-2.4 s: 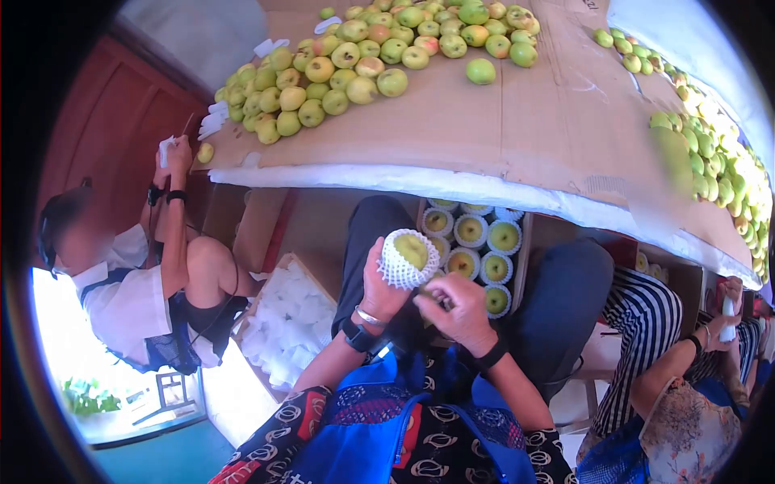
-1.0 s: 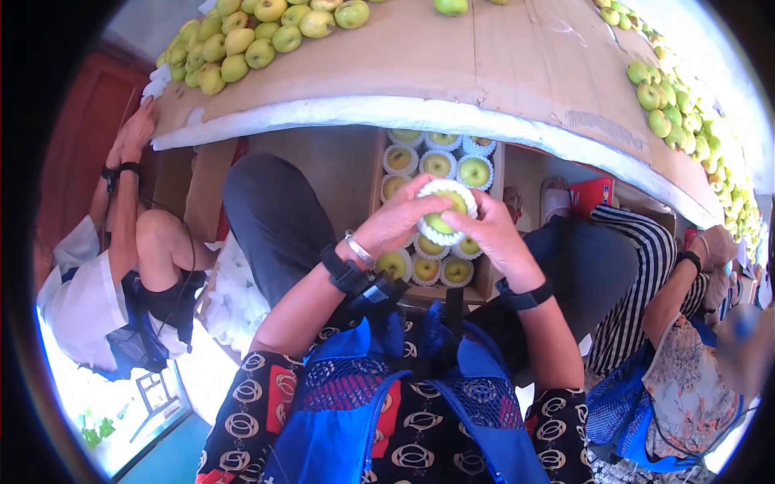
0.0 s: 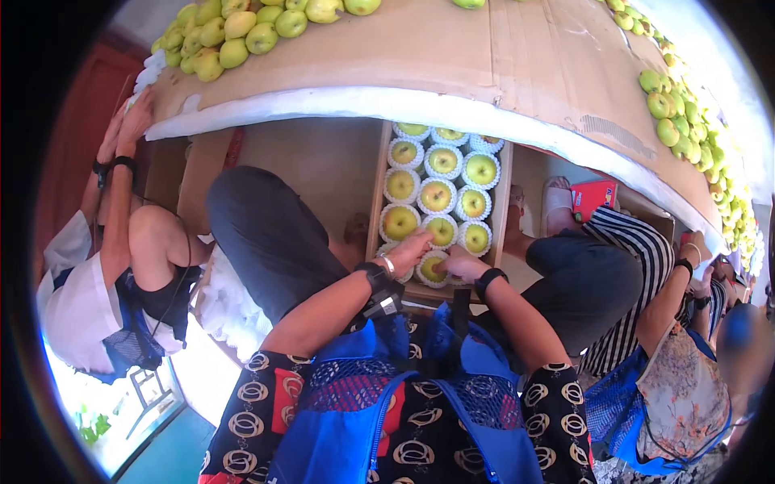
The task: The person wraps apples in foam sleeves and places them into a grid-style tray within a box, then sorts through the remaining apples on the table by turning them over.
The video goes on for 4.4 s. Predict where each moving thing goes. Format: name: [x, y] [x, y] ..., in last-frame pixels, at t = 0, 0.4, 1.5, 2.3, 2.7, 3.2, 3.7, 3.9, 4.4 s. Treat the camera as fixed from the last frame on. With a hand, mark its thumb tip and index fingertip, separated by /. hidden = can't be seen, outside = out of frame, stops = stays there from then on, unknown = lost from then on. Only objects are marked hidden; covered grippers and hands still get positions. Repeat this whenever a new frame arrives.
white foam net sleeve: hidden hidden hidden [377, 240] [401, 238] [410, 250] [419, 259] [406, 241] [407, 224]
left hand: [433, 233]/[434, 240] [429, 239]/[433, 242] [281, 268]/[274, 252] [361, 231]/[361, 212] [394, 236]/[401, 213] [401, 249]/[417, 217] [407, 251]/[412, 235] [387, 223]/[386, 217] [386, 210]/[380, 212]
right hand: [432, 268]/[435, 258] [424, 274]/[424, 249] [406, 261]/[411, 247] [400, 234]/[398, 214] [411, 227]/[409, 211] [409, 232]/[406, 218] [413, 235]/[416, 216] [419, 228]/[413, 215] [424, 226]/[414, 219]

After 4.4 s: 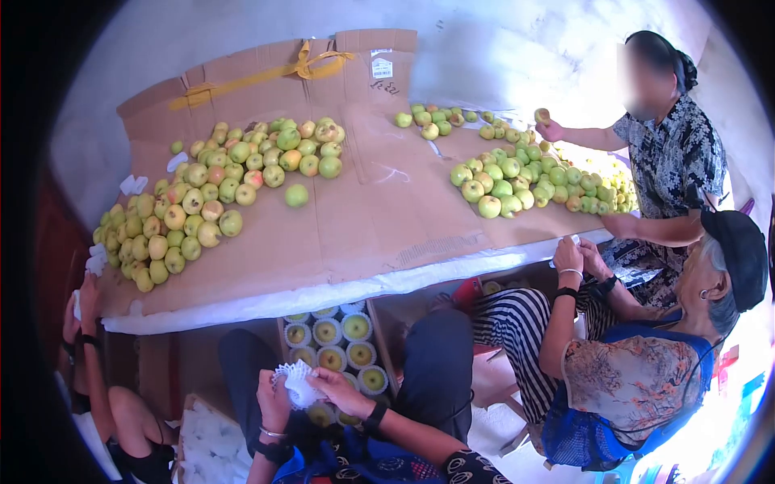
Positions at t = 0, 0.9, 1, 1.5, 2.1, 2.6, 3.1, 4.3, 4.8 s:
white foam net sleeve: [298, 384] [310, 374] [308, 370] [302, 377] [310, 372] [271, 356] [272, 346] [309, 402] [301, 369]
green apple: [295, 195] [295, 195] [295, 195] [295, 195] [295, 195] [295, 195] [295, 195] [354, 380] [328, 381]
left hand: [281, 378]/[278, 380] [302, 382]/[301, 370] [303, 384]/[301, 370] [290, 382]/[275, 358] [298, 384]/[287, 369] [279, 361]/[286, 355] [277, 352]/[282, 336] [308, 388]/[318, 386] [304, 373]/[310, 364]
right hand: [308, 381]/[303, 379] [317, 370]/[312, 369] [322, 364]/[317, 362] [315, 367]/[313, 360] [316, 352]/[317, 342] [270, 297]/[266, 287] [290, 197]/[302, 177] [359, 379]/[341, 377] [332, 384]/[321, 381]

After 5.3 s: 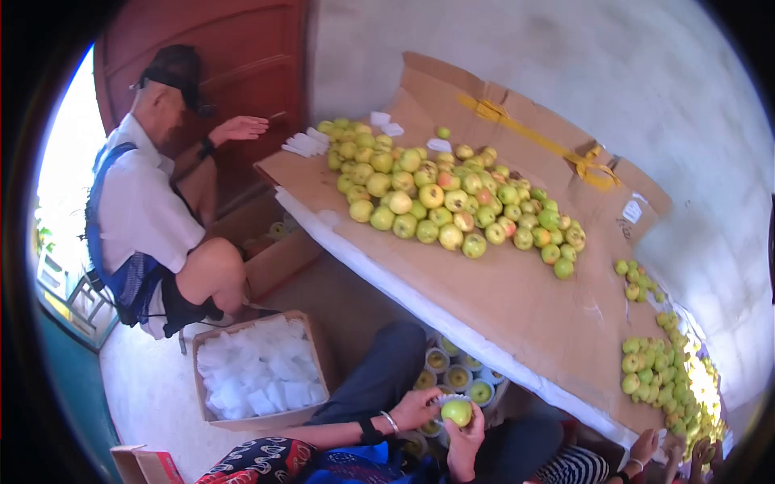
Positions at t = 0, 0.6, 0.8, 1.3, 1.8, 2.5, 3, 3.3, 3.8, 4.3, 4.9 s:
white foam net sleeve: [449, 401] [472, 383] [462, 376] [458, 377] [458, 386] [478, 395] [479, 404] [462, 413] [443, 402] [438, 408] [443, 401]
green apple: [457, 413] [470, 400] [459, 396] [447, 388] [443, 394] [469, 402] [476, 414] [458, 415] [444, 405] [433, 407] [442, 401]
left hand: [442, 405]/[443, 399] [464, 409]/[452, 395] [455, 398]/[448, 377] [442, 394]/[441, 377] [451, 394]/[446, 377] [459, 412]/[467, 407] [466, 378]/[469, 365] [467, 383]/[476, 389] [438, 376]/[453, 386] stops
right hand: [449, 420]/[468, 403] [459, 407]/[490, 391] [455, 404]/[480, 388] [458, 405]/[461, 401] [437, 415]/[470, 395] [465, 408]/[492, 394] [477, 406]/[494, 392] [451, 413]/[473, 398] [463, 417]/[471, 408] [447, 421]/[456, 414] [451, 409]/[465, 396]

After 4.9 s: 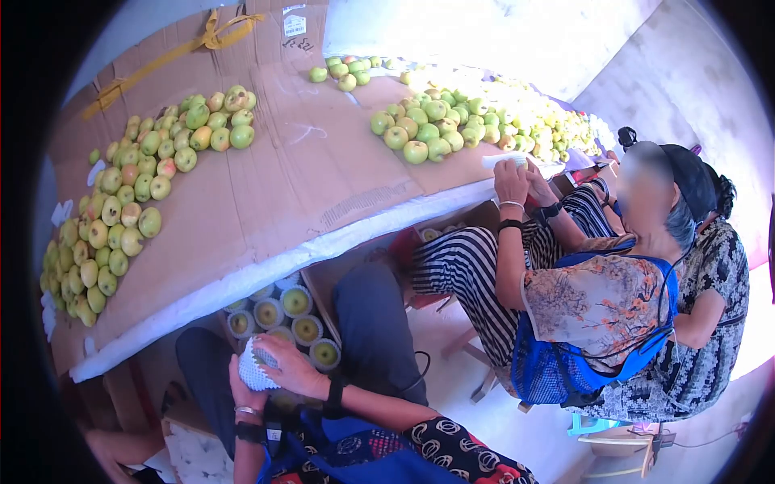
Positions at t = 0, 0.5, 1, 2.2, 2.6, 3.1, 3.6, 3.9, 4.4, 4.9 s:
white foam net sleeve: [257, 365] [261, 379] [254, 381] [236, 374] [226, 371] [236, 379] [241, 378] [234, 381] [242, 386] [238, 371]
green apple: [262, 362] [262, 375] [255, 376] [235, 365] [225, 363] [240, 374] [242, 377] [235, 380] [244, 385] [241, 373]
left hand: [232, 353]/[254, 344] [239, 358]/[253, 356] [238, 360]/[250, 348] [226, 360]/[239, 350] [224, 358]/[240, 342] [240, 363]/[255, 350] [251, 361]/[259, 351] [267, 364]/[258, 349] [264, 362]/[263, 349] [267, 349]/[267, 335]
right hand: [263, 367]/[256, 346] [258, 376]/[259, 349] [267, 360]/[268, 349] [267, 386]/[250, 356] [267, 370]/[261, 345] [254, 391]/[254, 343] [265, 380]/[254, 346] [263, 367]/[263, 332] [269, 344]/[260, 352] [275, 375]/[260, 333]

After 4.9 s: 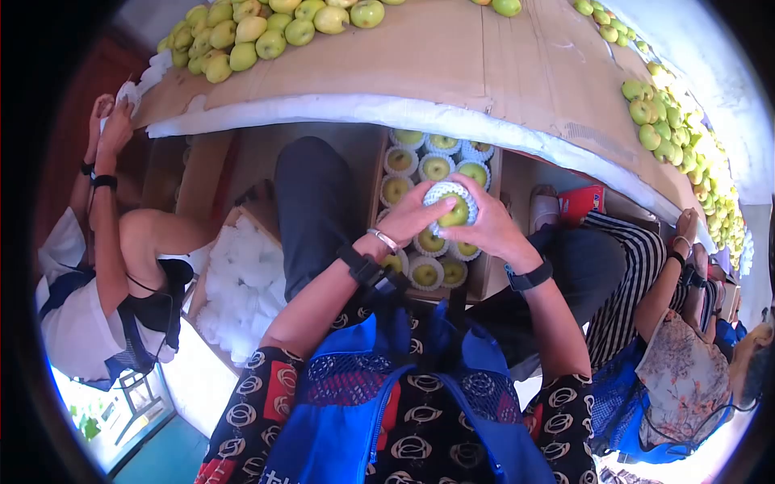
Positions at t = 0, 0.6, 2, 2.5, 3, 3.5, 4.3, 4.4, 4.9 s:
white foam net sleeve: [449, 206] [462, 247] [470, 326] hidden hidden hidden hidden hidden hidden
green apple: [452, 209] [468, 242] [470, 326] hidden hidden hidden hidden hidden hidden
green apple: [506, 5] [506, 5] [506, 5] [506, 5] [506, 5] [506, 5] [513, 10] [517, 10] [528, 20]
yellow-green apple: hidden hidden outside outside outside outside [484, 5] [486, 8] [489, 19]
orange-yellow apple: hidden hidden outside outside outside outside outside outside [459, 5]
blemished yellow-red apple: hidden hidden outside outside outside outside outside outside [518, 3]
light green apple: hidden hidden hidden outside outside outside outside outside [492, 1]
left hand: [450, 203]/[451, 189] [441, 236]/[437, 231] [333, 12]/outside unknown
right hand: [446, 234]/[453, 183] [463, 258]/[468, 228] [625, 131]/[605, 92] outside outside outside outside outside outside

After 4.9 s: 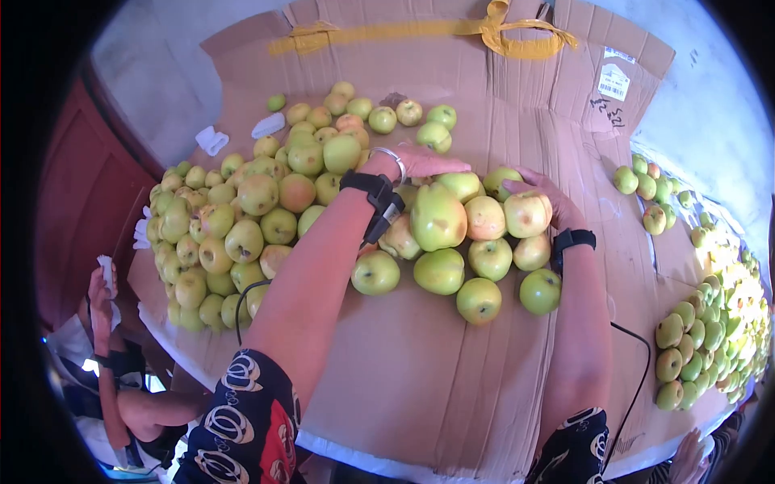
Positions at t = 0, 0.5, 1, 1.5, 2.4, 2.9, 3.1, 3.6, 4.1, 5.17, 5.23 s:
green apple: [540, 290] [534, 326] [530, 360] [525, 391] [518, 398] stops
yellow-green apple: [478, 300] [472, 337] [468, 370] [465, 401] [466, 412] stops
orange-yellow apple: [438, 271] [434, 305] [431, 339] [429, 370] [431, 376] stops
large green blushed apple: [438, 219] [427, 257] [418, 297] [409, 338] [406, 342] [406, 342] [406, 342] hidden hidden hidden hidden
pale yellow spotted apple: [527, 213] [523, 246] [523, 282] [522, 318] [527, 319] [550, 315] [552, 315] [566, 314] [560, 301] stops
pink-yellow apple: [483, 218] [480, 252] [477, 291] [473, 327] [470, 333] [529, 328] [527, 318] [482, 260] [463, 263] [448, 251] [452, 246]
green apple: [503, 184] [498, 210] [500, 239] [503, 266] [536, 225] stops
blemished yellow-red apple: [532, 249] [531, 284] [531, 320] [530, 353] [531, 355] [531, 355] [531, 355] [531, 355] [532, 351] outside outside
light green apple: [489, 258] [486, 293] [486, 329] [482, 363] [483, 371] stops
yellow-green apple: [375, 272] [376, 314] [333, 371] stops
light green apple: [458, 186] [452, 216] [454, 251] [451, 279] [445, 287] [438, 283] [438, 283] [438, 283] [438, 283] hidden hidden
bruised yellowish apple: [400, 237] [392, 275] [382, 311] [378, 346] [375, 357] hidden hidden hidden hidden hidden hidden
left hand: [462, 170]/[443, 174] [461, 201]/[444, 202] [452, 237]/[439, 232] [453, 270]/[435, 262] [439, 280]/[428, 246] [520, 370]/[552, 300] [520, 359]/[552, 307] [473, 295]/[488, 245] [450, 300]/[458, 246] [452, 295]/[459, 233] [457, 292]/[459, 230]
right hand: [507, 184]/[500, 174] [504, 212]/[500, 195] [504, 244]/[501, 222] [506, 272]/[505, 245] [567, 268]/[578, 239] [555, 336]/[572, 289] [550, 329]/[551, 281] [570, 319]/[581, 293] [527, 364]/[537, 341] outside unknown

